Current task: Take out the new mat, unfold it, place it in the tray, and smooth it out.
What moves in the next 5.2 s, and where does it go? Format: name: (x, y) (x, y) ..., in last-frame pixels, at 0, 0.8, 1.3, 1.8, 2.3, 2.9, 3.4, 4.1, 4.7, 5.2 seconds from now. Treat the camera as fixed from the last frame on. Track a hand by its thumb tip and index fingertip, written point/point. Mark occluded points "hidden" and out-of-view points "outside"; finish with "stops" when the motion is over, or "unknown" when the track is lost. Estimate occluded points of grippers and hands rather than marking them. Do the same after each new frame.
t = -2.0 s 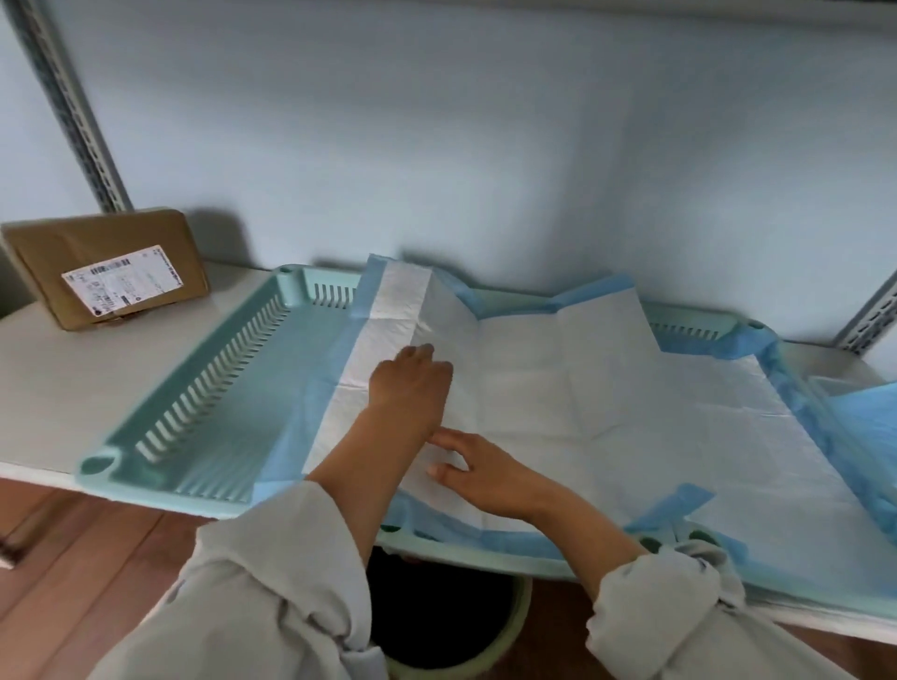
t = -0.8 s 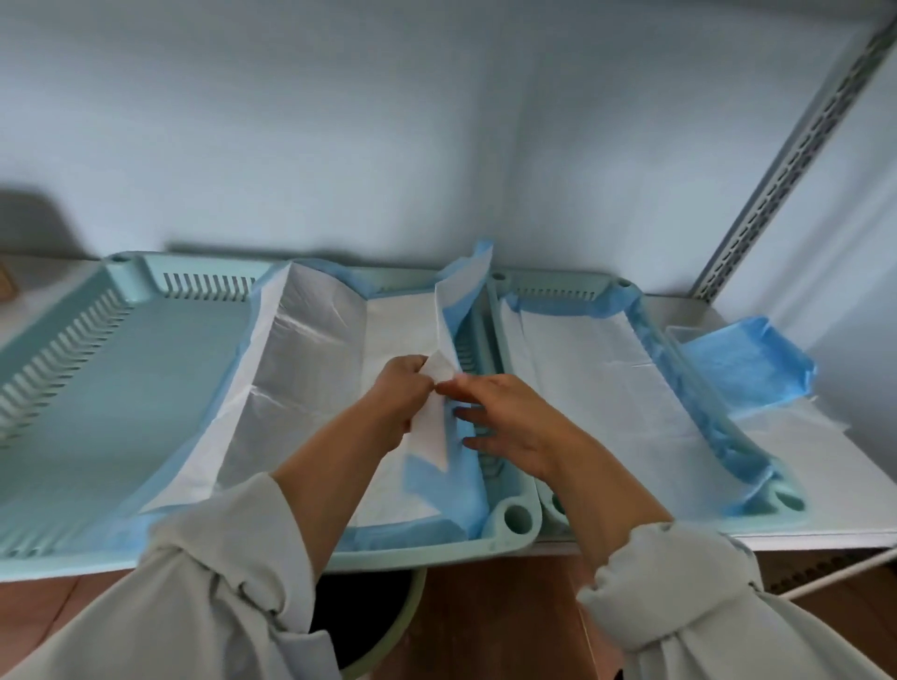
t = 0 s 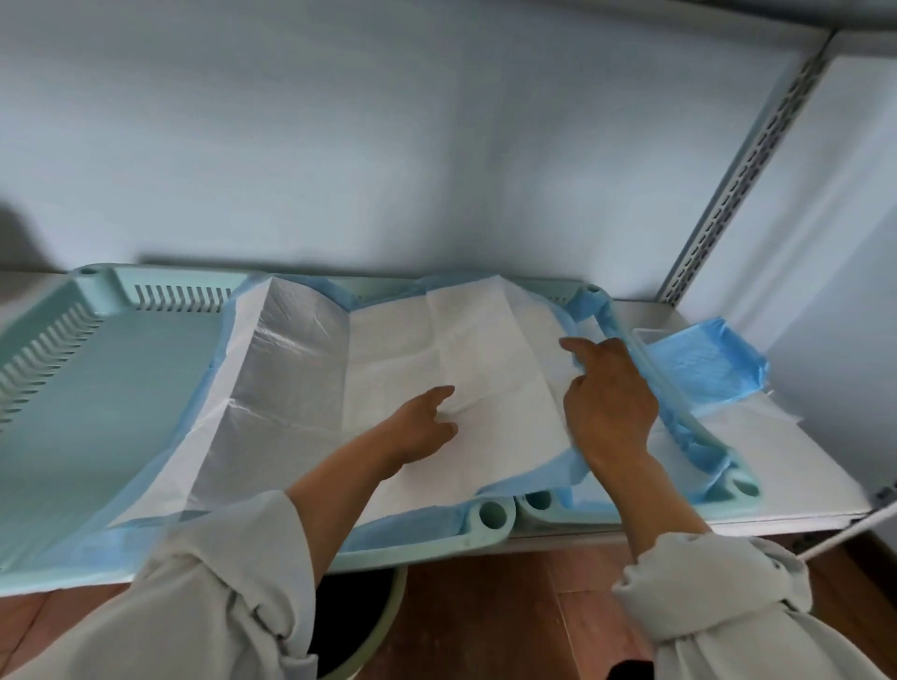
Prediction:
white absorbent mat with blue border: (378, 400) (397, 411) (366, 414) (389, 417) (377, 417) (370, 414) (353, 415) (338, 334) (371, 419) (381, 434)
left hand: (456, 422)/(454, 385) (513, 453)/(495, 399) (499, 374)/(490, 350) (505, 391)/(484, 339) (487, 423)/(504, 395) (360, 420)/(368, 394) (352, 387)/(360, 393) (351, 257)/(324, 274) (302, 281)/(309, 275) (333, 296)/(337, 297)
right hand: (591, 367)/(571, 330) (596, 432)/(587, 397) (533, 422)/(483, 399) (588, 431)/(607, 416) (547, 453)/(560, 432) (388, 417)/(404, 399) (364, 399)/(381, 388) (338, 286)/(353, 295) (416, 296)/(444, 290) (416, 321)/(441, 342)

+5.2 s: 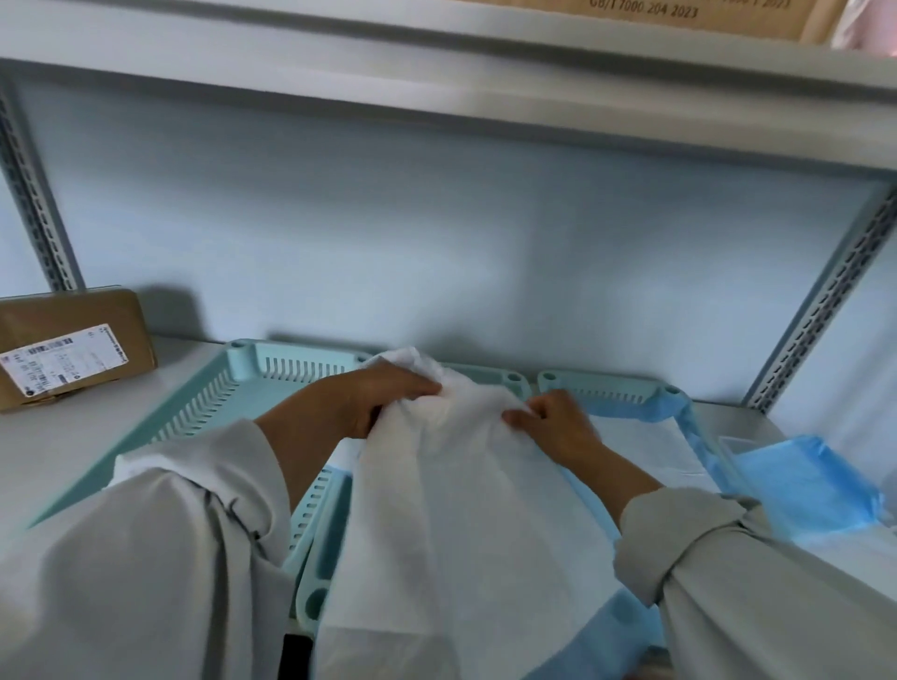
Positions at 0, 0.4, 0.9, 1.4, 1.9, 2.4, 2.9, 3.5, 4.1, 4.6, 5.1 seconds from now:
white absorbent mat with blue border: (469, 519) (499, 358) (513, 469) (539, 501) (514, 502) (494, 464) (459, 451) (423, 495) (415, 484) (401, 471) (410, 475)
left hand: (440, 390)/(443, 390) (393, 281)/(379, 232) (411, 465)/(399, 445) (424, 502)/(404, 475) (387, 481)/(359, 471) (423, 388)/(326, 340) (373, 423)/(371, 358) (380, 489)/(377, 430) (523, 610)/(497, 531) (472, 511)/(467, 517) (480, 504)/(482, 514)
right hand: (504, 414)/(527, 437) (621, 326)/(653, 285) (628, 497)/(643, 481) (480, 532)/(494, 497) (457, 521)/(466, 514) (517, 490)/(510, 457) (545, 548)/(533, 520) (509, 512)/(507, 507) (536, 496)/(529, 476) (552, 503)/(540, 493) (522, 494)/(525, 510)

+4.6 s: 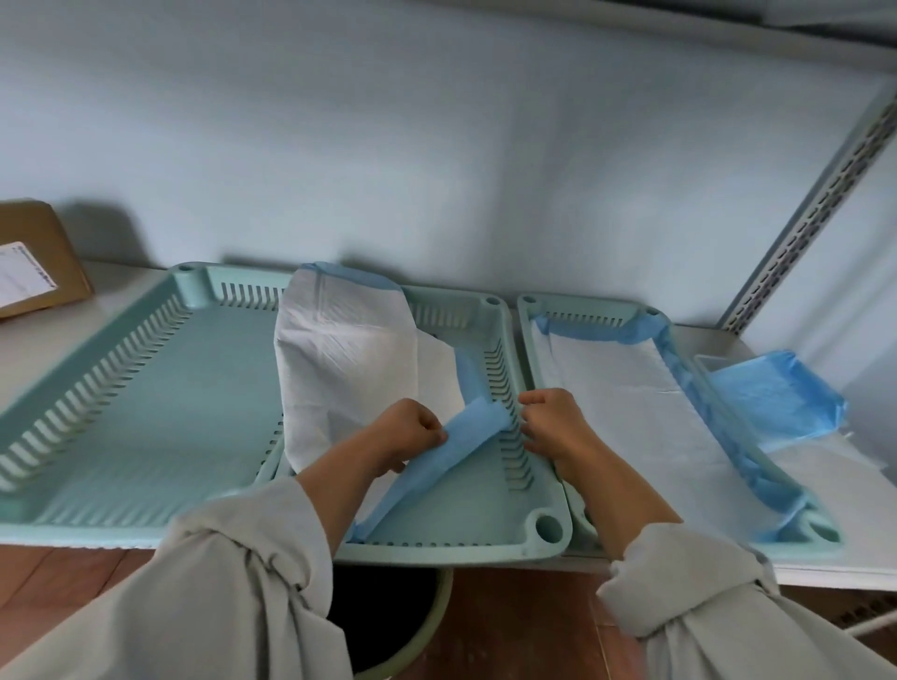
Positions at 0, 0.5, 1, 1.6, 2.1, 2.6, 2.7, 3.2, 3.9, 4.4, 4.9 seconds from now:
white absorbent mat with blue border: (371, 393) (381, 396) (393, 411) (421, 415) (464, 423) (499, 424) (502, 424) (514, 419) (504, 423) (500, 432) (520, 418)
left hand: (447, 430)/(442, 436) (455, 422)/(458, 432) (475, 415)/(484, 415) (496, 444)/(505, 435) (536, 324)/(518, 308) (534, 314)/(537, 327) (534, 311)/(541, 329) (541, 295)/(549, 320) (538, 416)/(540, 399) (420, 416)/(399, 402) (416, 436)/(400, 433)
right hand: (529, 419)/(517, 411) (499, 411)/(501, 426) (503, 416)/(505, 428) (511, 382)/(514, 401) (526, 380)/(539, 311) (558, 368)/(541, 352) (558, 351)/(540, 348) (589, 352)/(589, 374) (568, 376)/(572, 379) (580, 449)/(610, 400) (597, 446)/(641, 397)

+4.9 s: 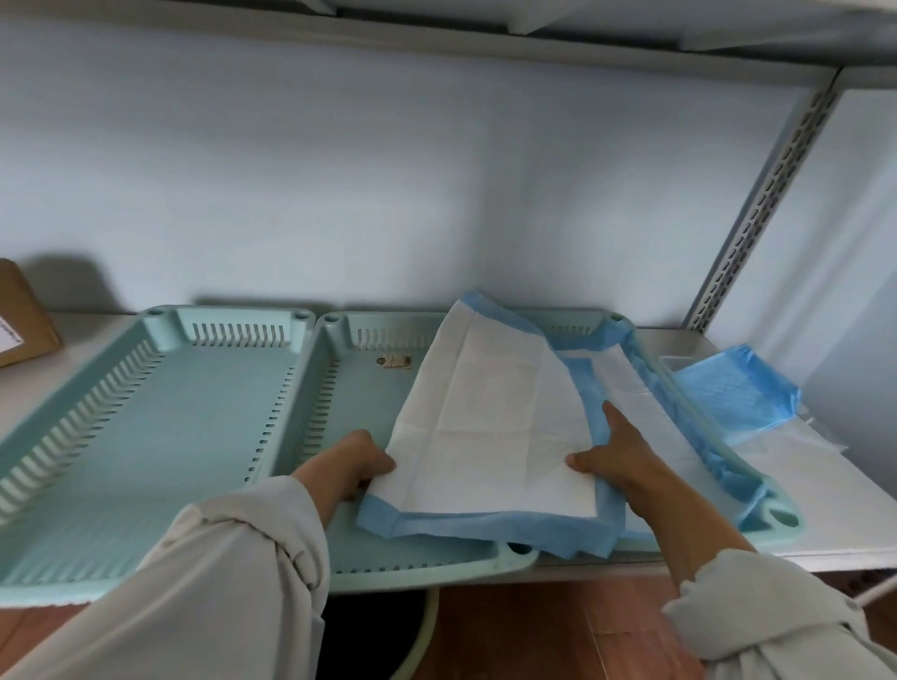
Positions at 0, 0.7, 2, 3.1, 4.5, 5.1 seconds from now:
white absorbent mat with blue border: (491, 435) (492, 427) (400, 412) (398, 447) (404, 452) (409, 453)
left hand: (390, 462)/(376, 460) (385, 453)/(393, 406) (303, 472)/(323, 456) (360, 569)/(368, 518) (345, 401)/(348, 384) (347, 385)/(349, 378)
right hand: (566, 457)/(606, 404) (572, 451)/(585, 407) (488, 459)/(498, 414) (486, 488)/(469, 473) (412, 483)/(395, 426) (417, 483)/(395, 429)

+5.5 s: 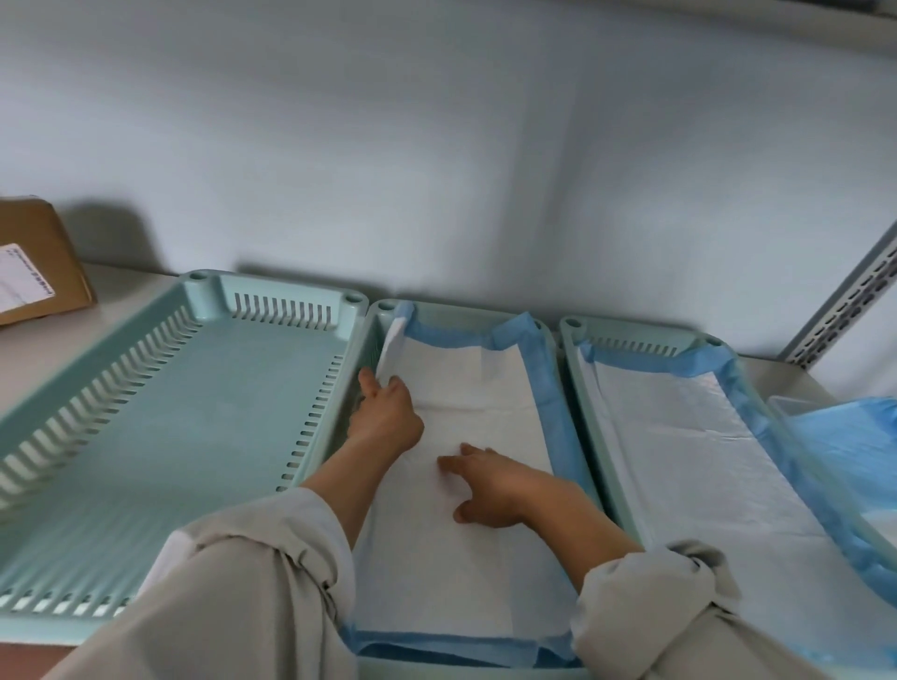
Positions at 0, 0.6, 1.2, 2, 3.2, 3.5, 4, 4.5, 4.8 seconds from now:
white absorbent mat with blue border: (462, 477) (464, 475) (458, 482) (453, 480) (469, 479) (459, 463) (468, 443) (458, 450) (460, 453)
left hand: (397, 415)/(395, 391) (426, 436)/(402, 390) (370, 537)/(383, 494) (395, 570)/(408, 517) (428, 431)/(427, 401) (429, 421)/(421, 385) (424, 378)/(423, 356) (437, 388)/(406, 341) (452, 407)/(413, 345)
right hand: (452, 510)/(439, 453) (491, 533)/(506, 463) (523, 628)/(521, 556) (528, 596)/(507, 568) (459, 451)/(441, 402) (455, 432)/(494, 397) (454, 387)/(453, 355) (474, 377)/(499, 352) (477, 378)/(507, 351)

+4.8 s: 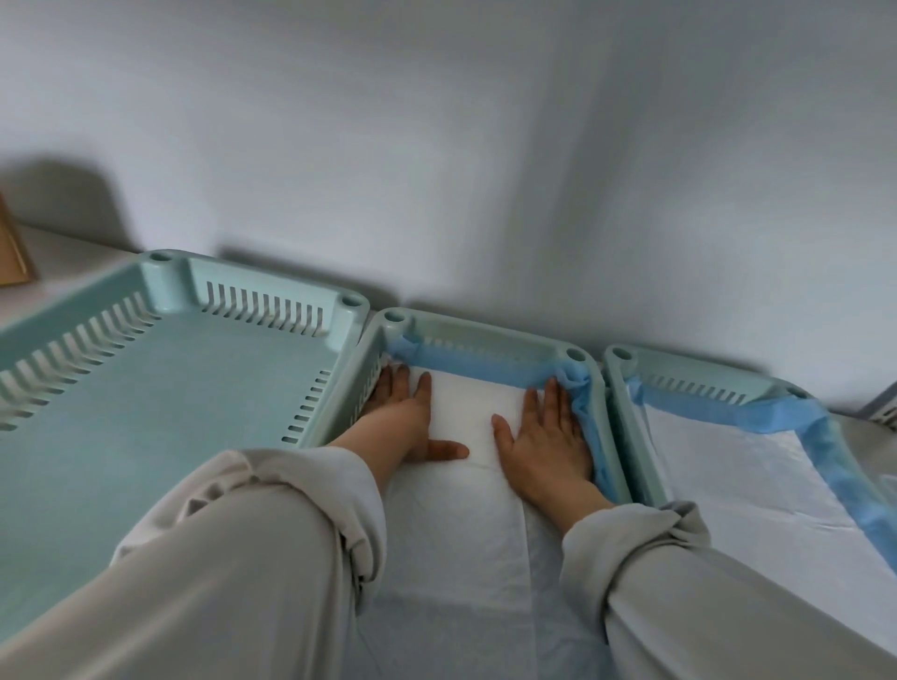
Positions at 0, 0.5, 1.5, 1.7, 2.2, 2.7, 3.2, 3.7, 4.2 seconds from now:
white absorbent mat with blue border: (469, 512) (471, 526) (479, 549) (474, 564) (483, 602) (477, 652) outside stops
left hand: (464, 451)/(421, 365) (460, 419)/(427, 365) (453, 556)/(409, 460) (426, 649)/(408, 537) outside/(374, 624) outside outside outside outside
right hand: (498, 414)/(537, 382) (497, 410)/(516, 375) (479, 564)/(520, 480) (454, 672)/(470, 557) outside/(512, 679) outside outside outside outside

